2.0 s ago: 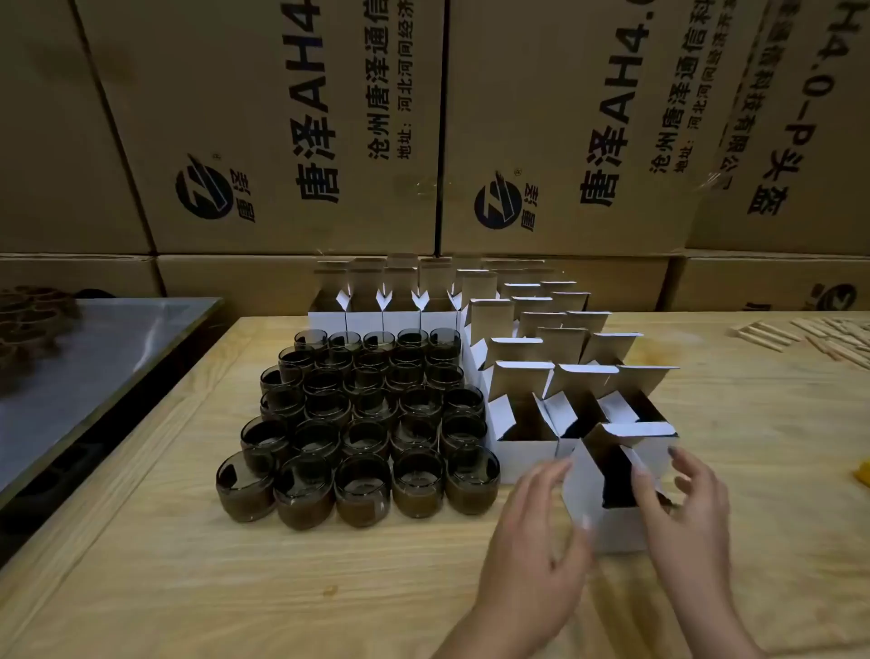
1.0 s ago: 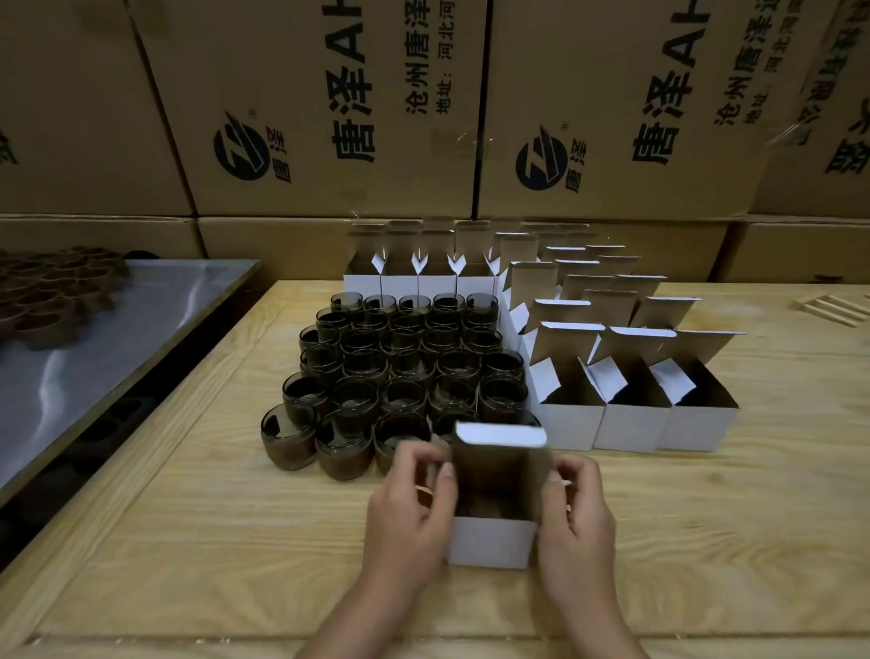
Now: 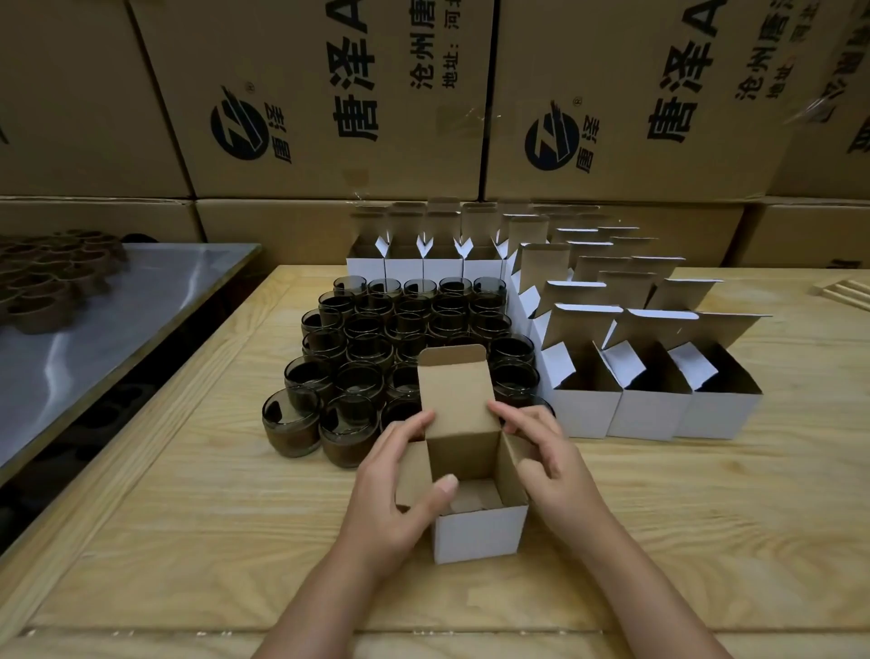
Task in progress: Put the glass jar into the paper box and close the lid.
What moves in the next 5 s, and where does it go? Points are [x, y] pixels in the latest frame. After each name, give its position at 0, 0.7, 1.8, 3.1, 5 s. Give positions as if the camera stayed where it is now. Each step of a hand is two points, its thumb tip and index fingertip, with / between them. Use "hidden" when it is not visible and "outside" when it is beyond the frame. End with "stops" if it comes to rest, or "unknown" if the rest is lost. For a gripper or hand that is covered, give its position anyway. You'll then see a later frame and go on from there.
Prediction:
white paper box: [473, 500] [460, 497] [476, 520] [484, 503] [191, 430]
dark glass jar with brown sleeve: [537, 412] [548, 446] [475, 468] [492, 498] hidden
left hand: [455, 475]/[442, 407] [437, 469]/[426, 406] [434, 448]/[439, 404] [457, 449]/[468, 431] [196, 458]/[167, 451]
right hand: [520, 464]/[483, 402] [524, 458]/[551, 457] [441, 485]/[485, 485] [486, 467]/[483, 430] [509, 456]/[488, 441]

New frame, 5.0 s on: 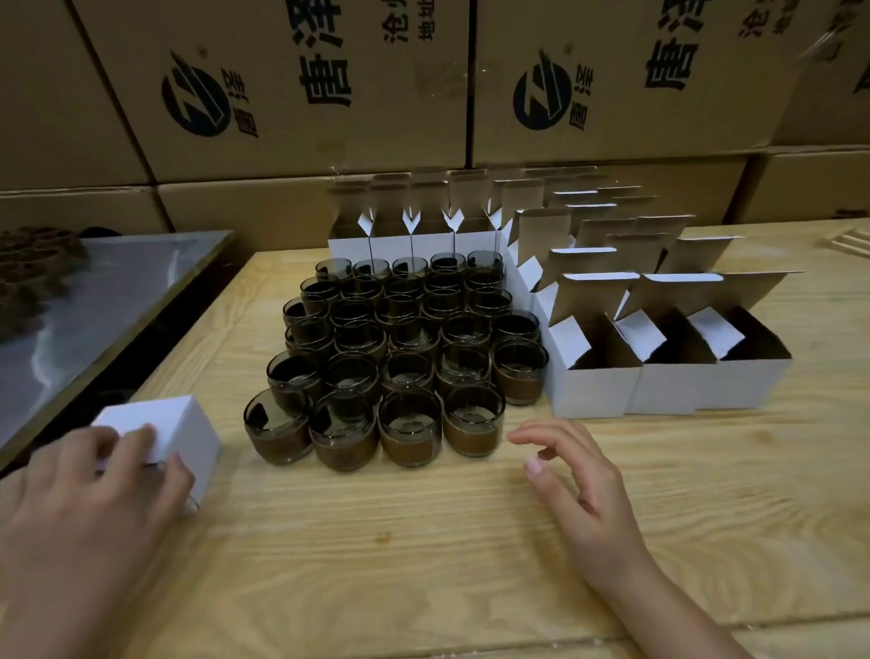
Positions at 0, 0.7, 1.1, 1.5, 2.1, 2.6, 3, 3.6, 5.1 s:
white paper box: [163, 446] [212, 290] [225, 272] stops
white paper box: [590, 368] [590, 368] [590, 368] [590, 368] [590, 368] [588, 378] [586, 451] [551, 491] [581, 513]
left hand: [173, 475]/[142, 468] [200, 329]/[197, 278] [215, 304]/[214, 264] [227, 259]/[230, 232] [532, 458]/[538, 467] [523, 432]/[535, 419] [554, 444]/[543, 395] [515, 439]/[525, 403] [572, 484]/[533, 437]
right hand: [527, 452]/[501, 436] [503, 466]/[492, 417] unknown

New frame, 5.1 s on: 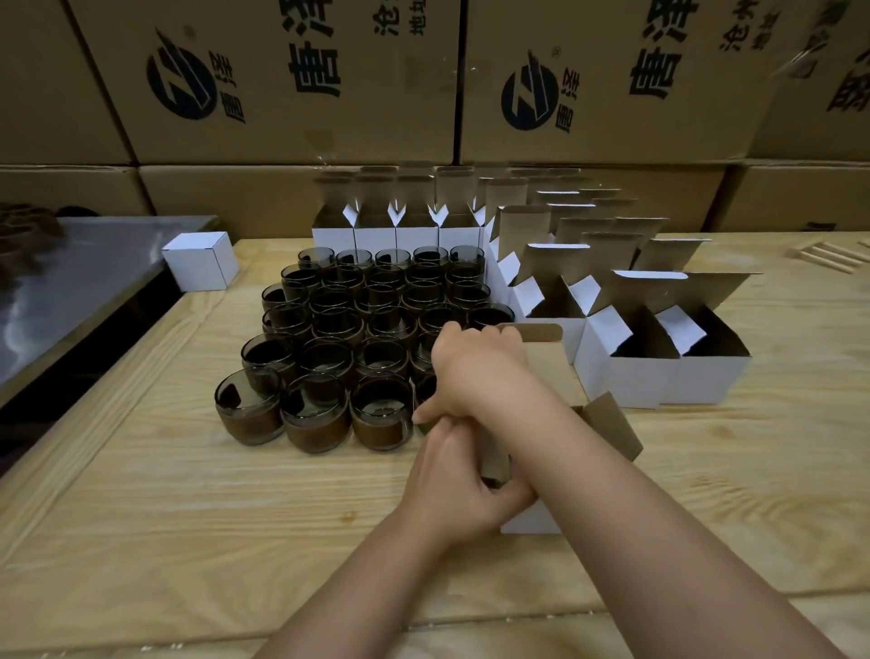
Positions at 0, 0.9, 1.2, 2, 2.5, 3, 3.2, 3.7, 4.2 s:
white paper box: [541, 496] [553, 476] [522, 444] [515, 439] [514, 444] [512, 440] [511, 437] stops
dark glass jar with brown sleeve: [428, 397] [442, 354] [483, 341] [515, 384] [500, 414] [501, 414] [501, 412] [505, 401] hidden
left hand: [532, 465]/[501, 423] [552, 470]/[518, 384] [529, 452]/[492, 373] [520, 447]/[470, 356] [518, 445]/[465, 352] [516, 446]/[449, 347] [515, 444]/[435, 360] [515, 433]/[482, 389] [512, 438]/[459, 383]
right hand: [404, 412]/[448, 342] [417, 347]/[463, 335] [464, 313]/[500, 330] [548, 398]/[471, 360] [520, 415]/[450, 378] [567, 341]/[560, 297] [550, 365]/[538, 333] [514, 390]/[524, 339] [511, 406]/[512, 388]

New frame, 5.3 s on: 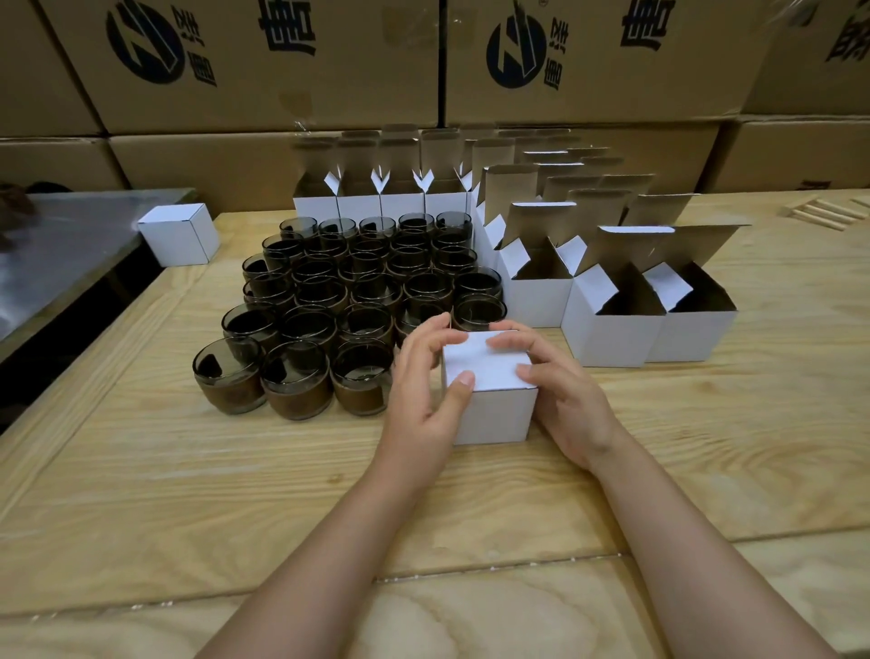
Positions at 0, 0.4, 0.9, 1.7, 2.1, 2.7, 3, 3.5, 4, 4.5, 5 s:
white paper box: [489, 390] [462, 391] [123, 450] [151, 262] [160, 252] [146, 259] stops
white paper box: [613, 318] [613, 318] [613, 318] [613, 318] [613, 318] [613, 318] [608, 318] [546, 359] [491, 398] [494, 397] [499, 401]
left hand: [471, 371]/[468, 335] [507, 421]/[478, 401] [125, 465]/[103, 454] [137, 296]/[143, 248] [142, 292]/[134, 232] [460, 381]/[475, 388] [457, 391]/[474, 395] [490, 399]/[469, 326] [508, 434]/[485, 320] [506, 440]/[444, 340] [491, 434]/[457, 325]
right hand: [515, 375]/[486, 350] [538, 337]/[513, 318] [527, 350]/[495, 337] [524, 359]/[496, 345] [509, 363]/[487, 349] [526, 354]/[510, 350] [594, 340]/[608, 298] [525, 360]/[520, 336] [510, 353]/[497, 336] [566, 361]/[525, 327] [559, 355]/[511, 322]

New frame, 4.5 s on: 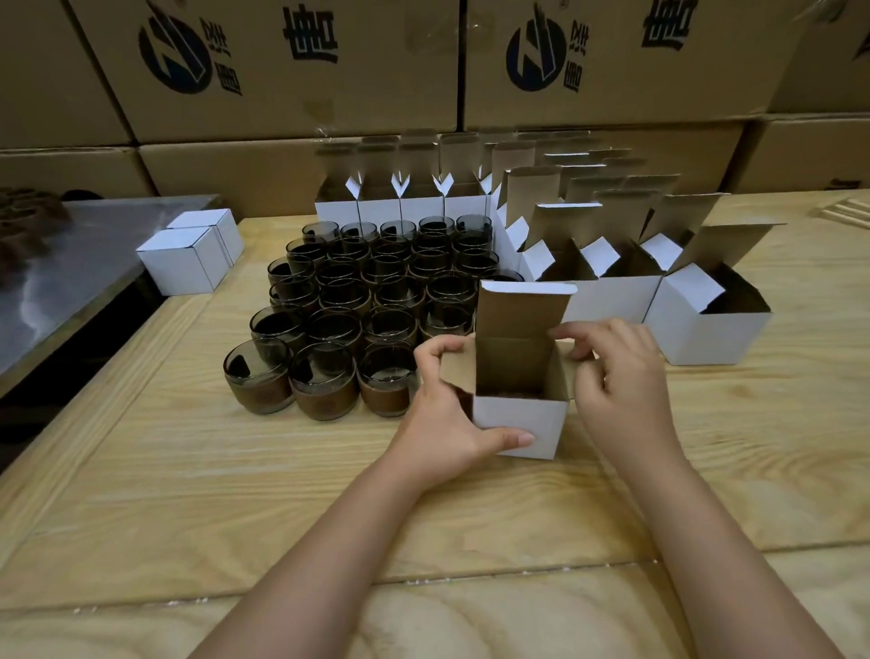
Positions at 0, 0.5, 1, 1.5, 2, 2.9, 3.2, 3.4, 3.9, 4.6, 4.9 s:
white paper box: [521, 399] [524, 403] [522, 425] [528, 366] [537, 370] [521, 404] [521, 406] [521, 406] [519, 401] stops
dark glass jar with brown sleeve: [389, 379] [389, 379] [389, 379] [383, 386] [385, 396] [522, 343] [516, 369] [504, 374] [510, 374] [522, 374] [520, 386]
left hand: [536, 442]/[472, 341] [520, 436]/[484, 326] [524, 436]/[492, 350] [504, 409]/[482, 350] [484, 420]/[480, 352] [517, 429]/[482, 328] [518, 428]/[482, 328] [517, 428]/[482, 327] [514, 428]/[480, 327] [516, 420]/[495, 355] [515, 421]/[476, 347]
right hand: [596, 363]/[554, 328] [587, 357]/[537, 323] [418, 314]/[416, 310] [352, 387]/[388, 356] [331, 384]/[382, 359] [495, 343]/[488, 307] [491, 391]/[479, 339] [493, 392]/[488, 343] [586, 318]/[591, 286] [516, 343]/[522, 309] [526, 369]/[529, 345]

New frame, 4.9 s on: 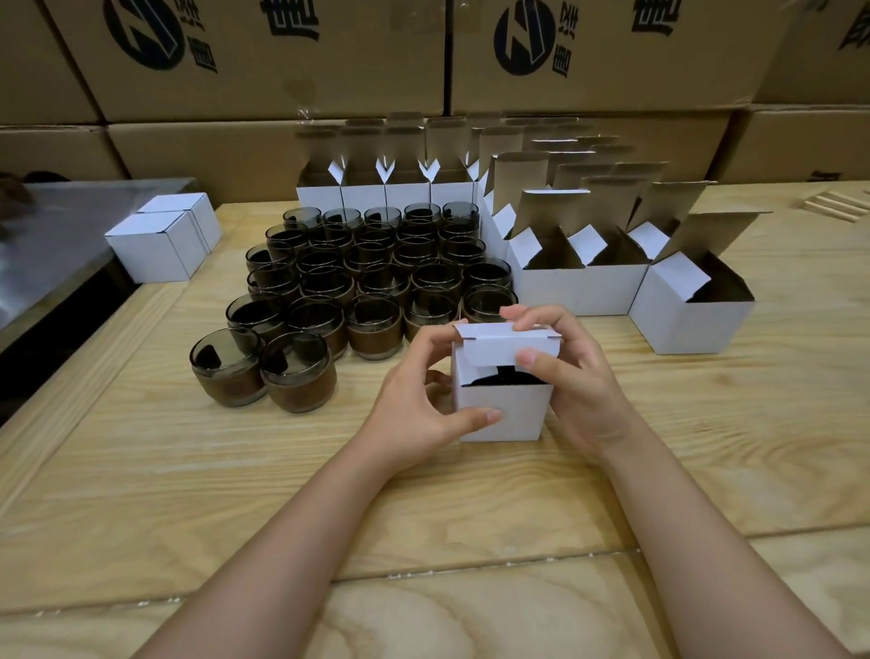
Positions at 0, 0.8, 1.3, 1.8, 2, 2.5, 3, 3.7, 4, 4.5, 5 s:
white paper box: [503, 387] [500, 384] [487, 386] [186, 457] [110, 402] [125, 284] [147, 262] [125, 268] stops
white paper box: [692, 304] [692, 304] [692, 304] [692, 304] [692, 304] [692, 304] [692, 304] [692, 304] [688, 302] [633, 342] [463, 367]
left hand: [500, 412]/[461, 336] [501, 414]/[473, 358] [527, 407]/[475, 384] [196, 466]/[151, 455] [106, 397]/[64, 399] [114, 318]/[98, 281] [132, 277]/[122, 232] [452, 370]/[466, 368] [452, 369]/[468, 368] [481, 361]/[478, 340] [449, 343]/[419, 286]
right hand: [512, 359]/[515, 334] [515, 363]/[516, 372] [549, 326]/[513, 318] [535, 338]/[502, 340] [536, 341]/[502, 341] [537, 339]/[503, 343] [522, 347]/[498, 346] [522, 340]/[508, 342] [669, 297]/[711, 287] [612, 347]/[621, 353] [433, 382]/[443, 365]

